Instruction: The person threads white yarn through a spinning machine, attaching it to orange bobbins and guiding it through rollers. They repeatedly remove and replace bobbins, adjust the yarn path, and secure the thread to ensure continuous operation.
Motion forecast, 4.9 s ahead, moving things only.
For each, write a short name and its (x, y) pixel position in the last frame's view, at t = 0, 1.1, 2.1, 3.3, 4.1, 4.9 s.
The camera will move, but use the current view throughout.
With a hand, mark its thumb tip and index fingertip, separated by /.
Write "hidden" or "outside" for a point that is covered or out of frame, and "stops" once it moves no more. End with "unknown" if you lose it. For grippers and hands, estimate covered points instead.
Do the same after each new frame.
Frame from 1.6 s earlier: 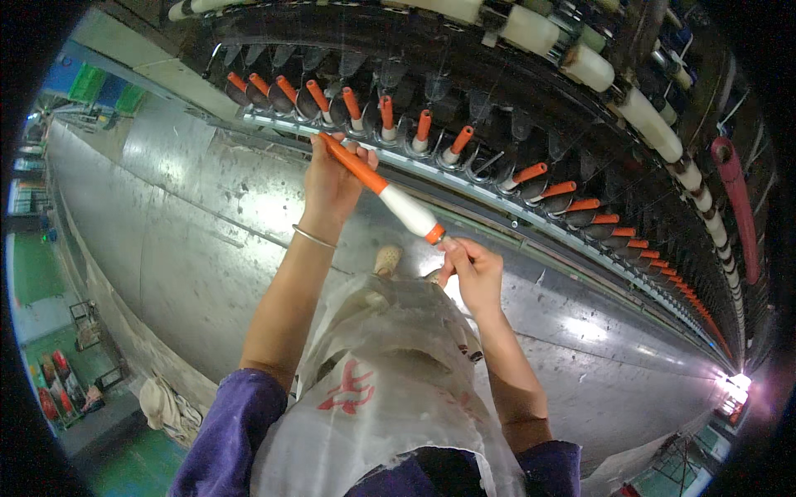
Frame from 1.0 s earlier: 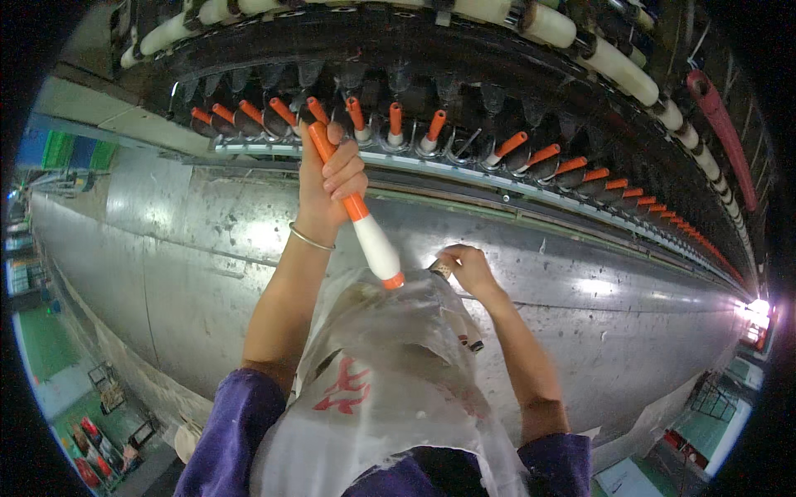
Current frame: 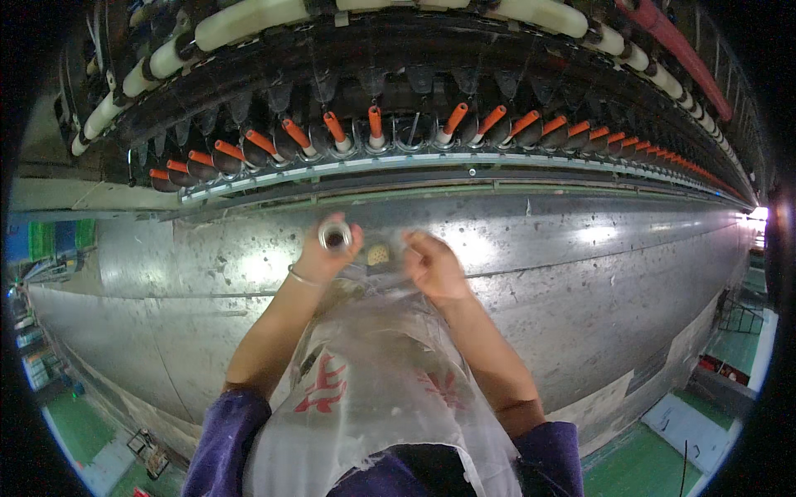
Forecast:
orange bobbin with thick white yarn winding: (335, 236) (394, 278) (270, 256) (361, 236) (197, 253) (390, 117)
left hand: (335, 209)/(347, 215) (434, 273)/(424, 284) (275, 223)/(280, 240) (362, 196)/(385, 213) (206, 236)/(207, 246) (389, 119)/(382, 102)
right hand: (417, 245)/(413, 244) (597, 208)/(584, 196) (507, 269)/(502, 267) (375, 231)/(376, 224) (426, 161)/(429, 159) (439, 108)/(437, 112)

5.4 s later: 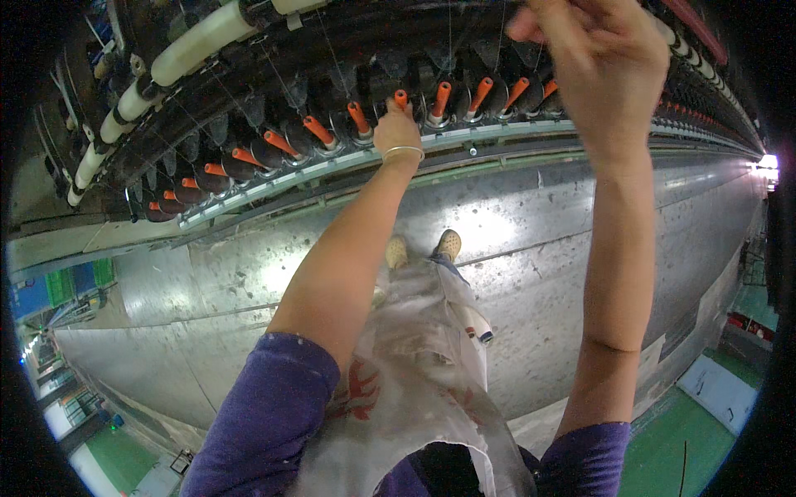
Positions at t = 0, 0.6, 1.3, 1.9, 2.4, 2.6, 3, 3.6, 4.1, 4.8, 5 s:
left hand: (410, 107)/(393, 107) (381, 99)/(376, 78) (402, 81)/(390, 81) (394, 120)/(382, 119) (625, 168)/(617, 164) (675, 186)/(670, 183) (742, 150)/(740, 144) unknown
right hand: outside (414, 115)/(420, 117) outside (586, 289)/(587, 284) (630, 300)/(629, 300) (634, 315)/(632, 314) (714, 234)/(713, 232) unknown

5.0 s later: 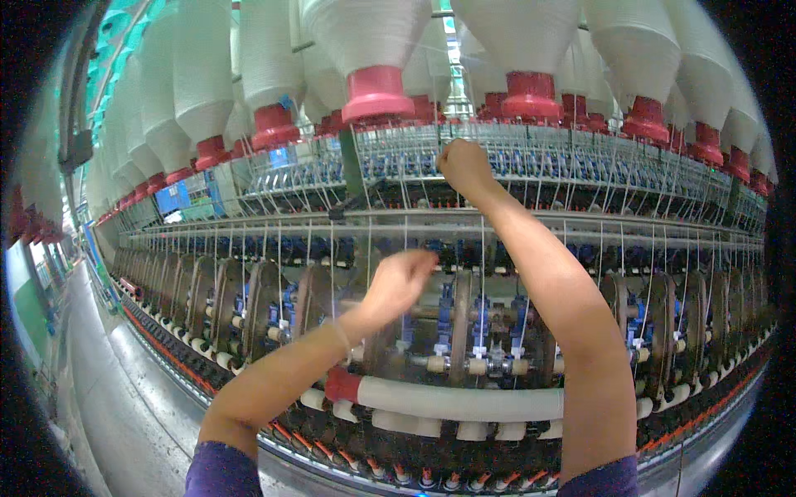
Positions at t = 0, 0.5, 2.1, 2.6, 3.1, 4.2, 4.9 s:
white roving strand: (442, 199) (423, 216) (443, 263) (423, 267) (404, 291) (430, 283) (437, 315)
left hand: (431, 257)/(433, 249) (442, 237)/(439, 247) (445, 291)/(440, 285) unknown
right hand: (442, 155)/(446, 157) (436, 202)/(450, 205) (441, 323)/(442, 323) (441, 316)/(436, 315) (441, 307)/(439, 303) (443, 323)/(444, 324) (521, 303)/(534, 301)

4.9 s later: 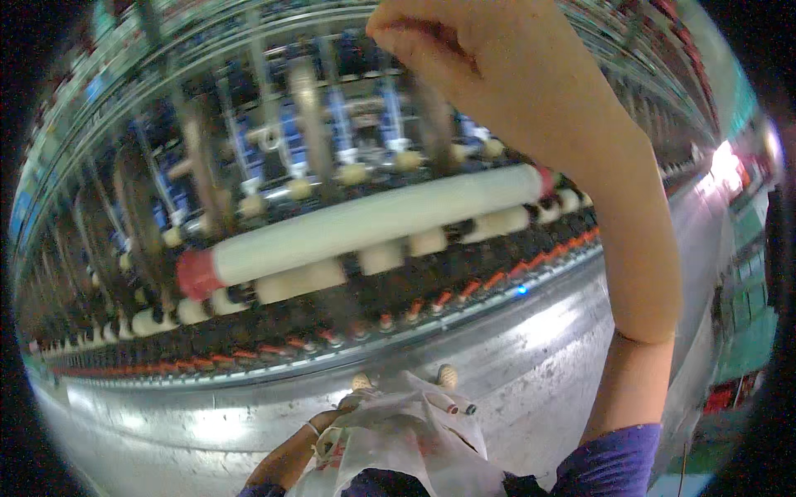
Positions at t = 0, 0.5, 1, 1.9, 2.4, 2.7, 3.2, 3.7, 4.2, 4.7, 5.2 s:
orange bobbin with thin white yarn band: hidden hidden hidden (507, 267) (502, 332) (497, 336) (515, 326) (506, 338) (491, 350) (483, 346) (522, 348)
left hand: (354, 408)/(354, 407) (530, 283)/(523, 274) (573, 216)/(567, 205) (509, 255)/(503, 254) (480, 298)/(500, 290) (471, 315)/(485, 306) (481, 309)/(490, 310) (473, 332)/(482, 324) (479, 319)/(480, 323) (473, 327)/(474, 325) (530, 324)/(524, 325)
right hand: (404, 36)/(421, 44) (592, 109)/(586, 99) (537, 83)/(527, 69) (574, 276)/(571, 272) (512, 291)/(510, 286) (516, 306)/(511, 310) (556, 330)/(553, 316) (556, 339)/(559, 335) (563, 323)/(558, 325) (545, 346)/(546, 342) (544, 333)/(540, 333)

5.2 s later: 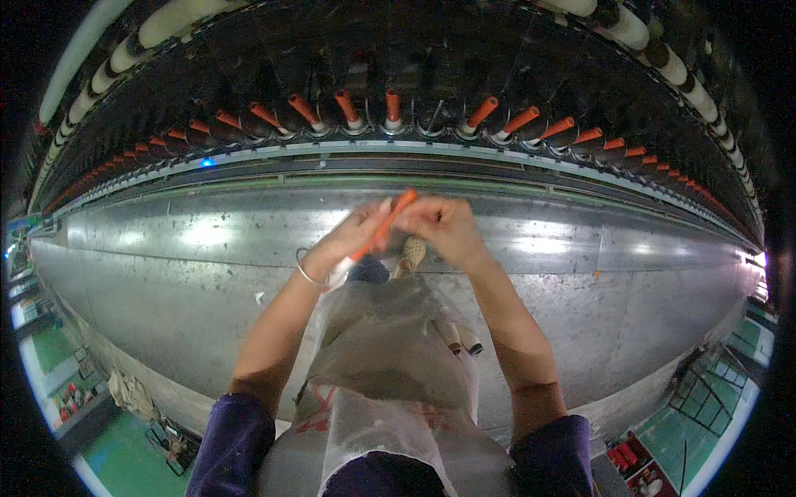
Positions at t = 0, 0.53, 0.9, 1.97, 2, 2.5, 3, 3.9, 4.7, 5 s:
orange bobbin with thin white yarn band: (377, 235) (216, 232) (198, 217) (435, 238) (445, 240) (467, 66) hidden outside stops
left hand: (387, 204)/(389, 203) (232, 228)/(221, 227) (204, 190)/(210, 203) (476, 263)/(464, 259) (476, 245)/(462, 252) unknown
right hand: (404, 231)/(402, 227) (444, 156)/(446, 150) (443, 162)/(442, 154) (547, 316)/(533, 312) (546, 323)/(533, 325) (516, 393)/(529, 368) (523, 302)/(521, 295) (407, 355)/(407, 347) (378, 380)/(381, 377) (469, 71)/(449, 88)

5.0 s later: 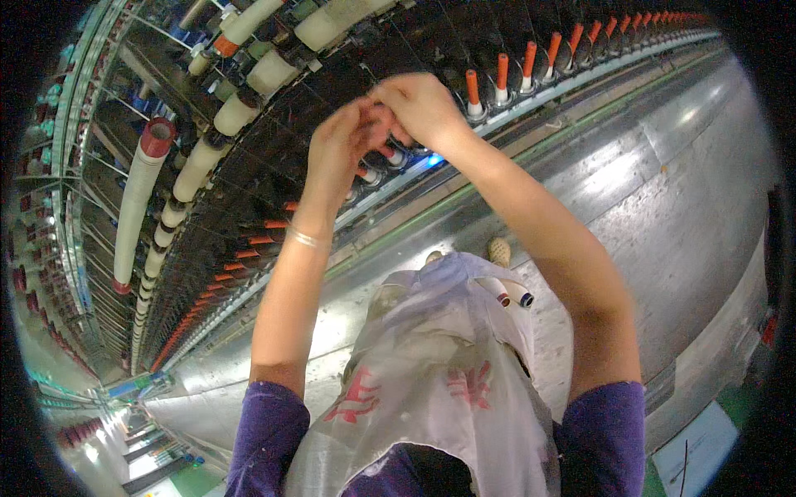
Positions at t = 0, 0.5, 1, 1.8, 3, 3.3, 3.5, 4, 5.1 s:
orange bobbin with thin white yarn band: (265, 6) (265, 6) (265, 6) hidden (331, 50) (347, 143) (336, 187) (306, 225) (419, 253)
left hand: (348, 114)/(367, 109) (326, 65)/(347, 62) (344, 56)/(365, 51) (327, 63)/(335, 62) (264, 17)/outside (307, 135)/(340, 106) (303, 177)/(332, 149) (275, 232)/(283, 221) (407, 214)/(428, 231)
right hand: (381, 96)/(381, 115) (338, 53)/(338, 57) (346, 44)/(346, 47) (361, 88)/(364, 92) (491, 274)/(488, 253) (402, 185)/(406, 139) (374, 173)/(368, 177) (375, 238)/(384, 237) (446, 240)/(439, 226)

